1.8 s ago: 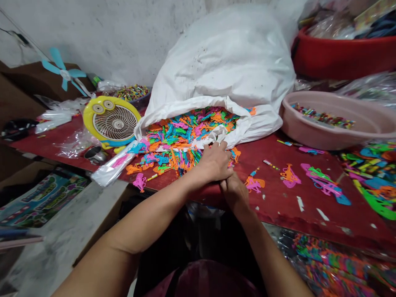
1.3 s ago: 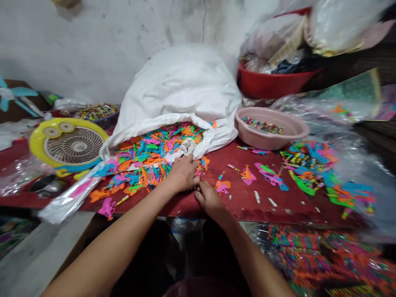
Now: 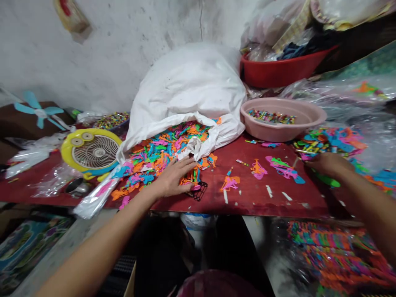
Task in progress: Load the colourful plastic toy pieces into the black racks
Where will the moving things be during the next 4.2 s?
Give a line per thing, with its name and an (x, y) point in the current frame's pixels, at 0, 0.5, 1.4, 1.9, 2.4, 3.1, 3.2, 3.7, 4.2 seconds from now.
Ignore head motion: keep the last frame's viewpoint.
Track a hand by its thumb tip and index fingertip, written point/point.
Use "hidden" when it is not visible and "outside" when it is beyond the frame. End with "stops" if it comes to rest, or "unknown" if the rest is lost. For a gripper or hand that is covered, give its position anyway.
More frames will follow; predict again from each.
black rack of colourful toys: (189, 185) (188, 187) (178, 193) (177, 193) (177, 194) (176, 196) stops
bunch of blue and pink toy guns: hidden (286, 154) (259, 151) (257, 146) (212, 179) (194, 192) stops
blue toy gun with striped barrel: hidden hidden (244, 157) (247, 154) (250, 151) stops
left hand: (194, 185)/(199, 165) (197, 181)/(192, 163) (188, 187)/(191, 180) (186, 185)/(187, 170) (184, 184)/(186, 169) (183, 184)/(185, 171) stops
right hand: (304, 163)/(310, 165) (283, 164)/(287, 165) (269, 154)/(267, 152) (247, 157)/(247, 156) (202, 186)/(202, 184) (190, 195)/(186, 195) (189, 196)/(186, 194) (189, 195)/(188, 194) (189, 195)/(189, 196)

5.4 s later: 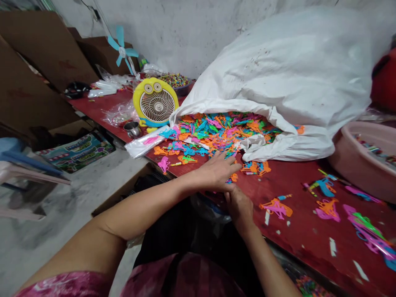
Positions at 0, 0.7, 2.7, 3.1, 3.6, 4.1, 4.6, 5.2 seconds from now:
black rack of colourful toys: (217, 186) (220, 185) (241, 185) (232, 178) (224, 180) stops
bunch of orange and pink toy guns: hidden hidden hidden (368, 196) (334, 185) (318, 172) (309, 184) (273, 177)
left hand: (235, 187)/(239, 171) (233, 185)/(237, 168) (275, 189)/(277, 167) (258, 174)/(254, 171) (260, 166)/(266, 166) (256, 174)/(252, 175) (257, 172)/(248, 173) (260, 172)/(248, 171)
right hand: (225, 189)/(224, 189) (298, 223)/(291, 213) unknown

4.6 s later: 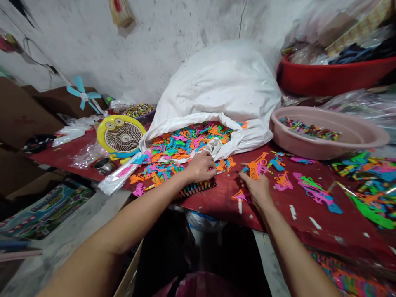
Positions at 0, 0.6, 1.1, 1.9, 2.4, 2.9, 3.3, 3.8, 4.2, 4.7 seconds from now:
bunch of orange and pink toy guns: (255, 167) (232, 170) (224, 167) (225, 173) (221, 174) (222, 172) (220, 172) hidden hidden hidden
left hand: (217, 170)/(212, 173) (218, 169)/(212, 172) (222, 169)/(212, 172) (214, 166)/(211, 171) (216, 164)/(211, 170) (215, 163)/(211, 169) (221, 163)/(213, 168) (217, 177)/(215, 174) stops
right hand: (238, 172)/(241, 167) (220, 180)/(223, 173) (218, 179)/(220, 180) (219, 179)/(219, 185) (215, 183)/(215, 185) (216, 180)/(217, 189) (214, 180)/(214, 184) (210, 182)/(209, 179) (210, 183)/(212, 184) (210, 182)/(209, 184)

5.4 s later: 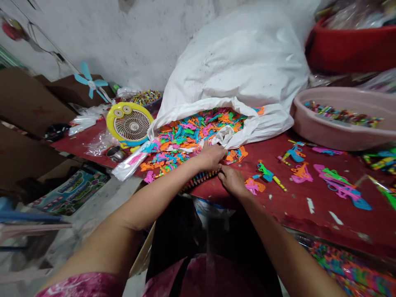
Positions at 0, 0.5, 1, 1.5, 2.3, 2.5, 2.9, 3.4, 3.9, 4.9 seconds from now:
black rack of colourful toys: (200, 176) (196, 174) (195, 175) (214, 174) (224, 171) (222, 172) (216, 174) (212, 175) (205, 174) (198, 172)
green and blue toy gun: (267, 174) (267, 174) (267, 174) (266, 170) (270, 167) (250, 170) (239, 169) (230, 172) (219, 177) (212, 176)
left hand: (222, 165)/(224, 161) (215, 149)/(217, 139) (219, 165)/(218, 139) (218, 171)/(244, 152) (225, 182)/(242, 160) (229, 184)/(234, 161) (225, 169)/(226, 160) (220, 170)/(223, 162) (212, 171)/(217, 167) (205, 171)/(211, 167)
right hand: (220, 173)/(217, 171) (221, 170)/(220, 174) (220, 173)/(217, 173) (276, 175)/(276, 176) (262, 173)/(264, 170) (243, 177)/(243, 172) (233, 174)/(233, 174) (227, 176)/(225, 177) (219, 179)/(216, 177) (210, 180)/(213, 185)

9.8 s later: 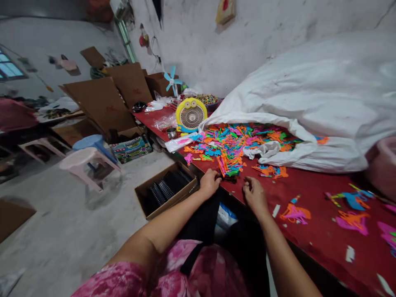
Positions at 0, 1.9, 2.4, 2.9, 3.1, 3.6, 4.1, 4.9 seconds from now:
black rack of colourful toys: (230, 162) (230, 162) (230, 162) (230, 162) (230, 162) (230, 162) (230, 162) (243, 166)
bunch of orange and blue toy guns: hidden hidden hidden outside (296, 216) (236, 198) (277, 205) (299, 199)

